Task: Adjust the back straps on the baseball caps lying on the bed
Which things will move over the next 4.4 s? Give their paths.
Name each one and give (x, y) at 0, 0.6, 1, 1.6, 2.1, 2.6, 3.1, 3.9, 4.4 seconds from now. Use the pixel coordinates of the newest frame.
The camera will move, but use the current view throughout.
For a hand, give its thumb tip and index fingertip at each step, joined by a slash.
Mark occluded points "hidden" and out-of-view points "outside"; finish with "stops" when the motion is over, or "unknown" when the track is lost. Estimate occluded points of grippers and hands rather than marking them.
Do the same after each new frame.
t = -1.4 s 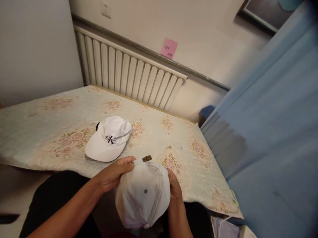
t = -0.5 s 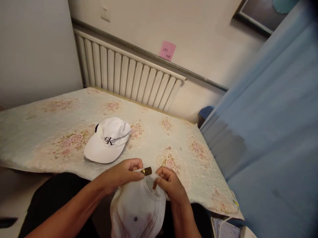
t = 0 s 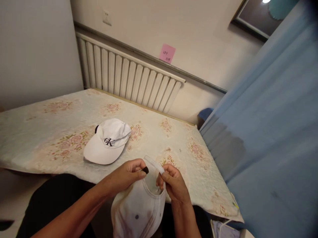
white baseball cap with metal buckle: (138, 209) (136, 214) (136, 214) (134, 216) (135, 216) (134, 206) (129, 203) stops
left hand: (148, 175)/(146, 175) (150, 179)/(149, 175) (148, 182)/(145, 176) (145, 180)/(145, 181) (145, 182)/(144, 181) (140, 169)/(141, 170) (136, 164)/(137, 167) stops
right hand: (162, 172)/(161, 173) (149, 177)/(148, 173) (148, 174)/(147, 173) (147, 179)/(146, 181) (147, 177)/(146, 183) (155, 171)/(153, 172) (150, 169)/(148, 176) (147, 171)/(145, 180) (146, 172)/(143, 179)

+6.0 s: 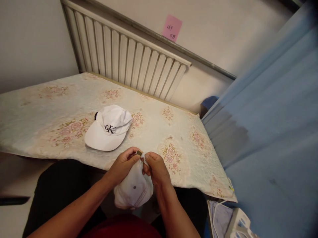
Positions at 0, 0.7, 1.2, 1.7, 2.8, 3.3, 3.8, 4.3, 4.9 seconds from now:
white baseball cap with metal buckle: (134, 186) (134, 187) (132, 188) (129, 192) (146, 189) (161, 176) (153, 134) (157, 133) (156, 134)
left hand: (141, 155)/(141, 155) (143, 158)/(145, 155) (143, 158)/(143, 159) (141, 163)/(143, 160) (143, 162)/(145, 157) (152, 161)/(155, 158) (153, 142)/(152, 136) (152, 142)/(151, 136) (154, 151)/(152, 144)
right hand: (145, 155)/(143, 161) (143, 156)/(144, 162) (144, 161)/(142, 164) (144, 163)/(142, 164) (164, 150)/(161, 153) (162, 131)/(161, 132) (153, 125)/(149, 125) (157, 159)/(156, 160) (151, 152)/(151, 158)

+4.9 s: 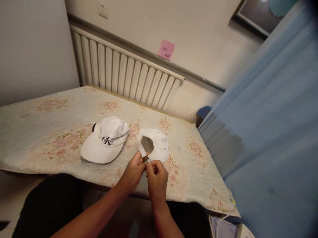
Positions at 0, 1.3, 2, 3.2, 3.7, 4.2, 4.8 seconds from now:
white baseball cap with metal buckle: (154, 145) (145, 143) (145, 144) (143, 145) (144, 145) (153, 154) (146, 168)
left hand: (151, 162)/(149, 156) (144, 154)/(141, 147) (141, 158)/(142, 148) (139, 151)/(141, 146) (143, 152)/(144, 150) (147, 163)/(149, 168) (135, 167)/(134, 166)
right hand: (148, 163)/(148, 169) (144, 167)/(144, 164) (147, 162)/(146, 167) (136, 173)/(135, 172) (154, 154)/(153, 146) (156, 150)/(155, 153) (140, 164)/(140, 167)

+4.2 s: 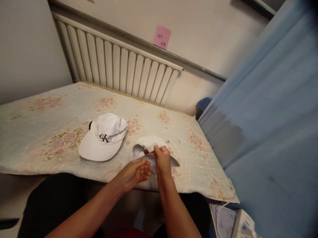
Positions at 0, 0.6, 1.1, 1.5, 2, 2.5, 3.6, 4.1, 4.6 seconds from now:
white baseball cap with metal buckle: (152, 149) (145, 164) (143, 166) stops
left hand: (146, 159)/(149, 164) (135, 164)/(133, 163) (131, 169)/(128, 172) (132, 169)/(132, 169) (131, 167)/(129, 173) stops
right hand: (155, 146)/(154, 148) (139, 160)/(139, 163) (133, 166)/(132, 164) (133, 169)/(132, 162) (137, 170)/(133, 161) (138, 170)/(138, 162) (136, 169)/(136, 163) stops

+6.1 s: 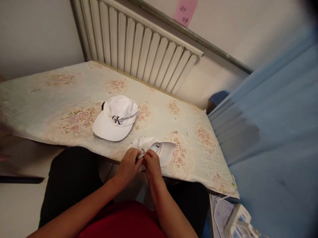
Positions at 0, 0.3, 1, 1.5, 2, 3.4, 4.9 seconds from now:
white baseball cap with metal buckle: (151, 149) (151, 149) (152, 147) (160, 130) (159, 136) (166, 140) (166, 148)
left hand: (141, 158)/(141, 156) (140, 158)/(141, 157) (144, 146)/(148, 135) (159, 139)/(162, 140) (161, 138)/(163, 137) (152, 138)/(153, 129) (153, 149)/(156, 142)
right hand: (143, 154)/(144, 154) (142, 149)/(146, 155) (154, 136)/(158, 142) (168, 134)/(169, 132) (170, 138)/(167, 131) (181, 145)/(182, 136) (180, 153)/(181, 144)

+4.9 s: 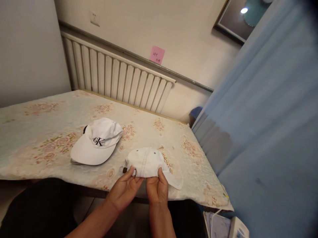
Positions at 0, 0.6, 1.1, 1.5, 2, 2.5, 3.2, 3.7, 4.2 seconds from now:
white baseball cap with metal buckle: (148, 163) (147, 166) (145, 166) (144, 163) (140, 153) (136, 153) stops
left hand: (135, 167)/(138, 160) (136, 169)/(138, 162) (134, 170)/(136, 162) (133, 167)/(135, 158) (131, 156)/(134, 150) (126, 155)/(129, 148) (125, 155)/(127, 149) (123, 153)/(126, 149) (124, 154)/(127, 152)
right hand: (161, 166)/(162, 157) (159, 169)/(161, 159) (157, 169)/(159, 159) (155, 166)/(157, 158) (150, 157)/(152, 151) (142, 155)/(146, 150) (141, 156)/(145, 150) (138, 156)/(141, 151) (133, 157)/(138, 150)

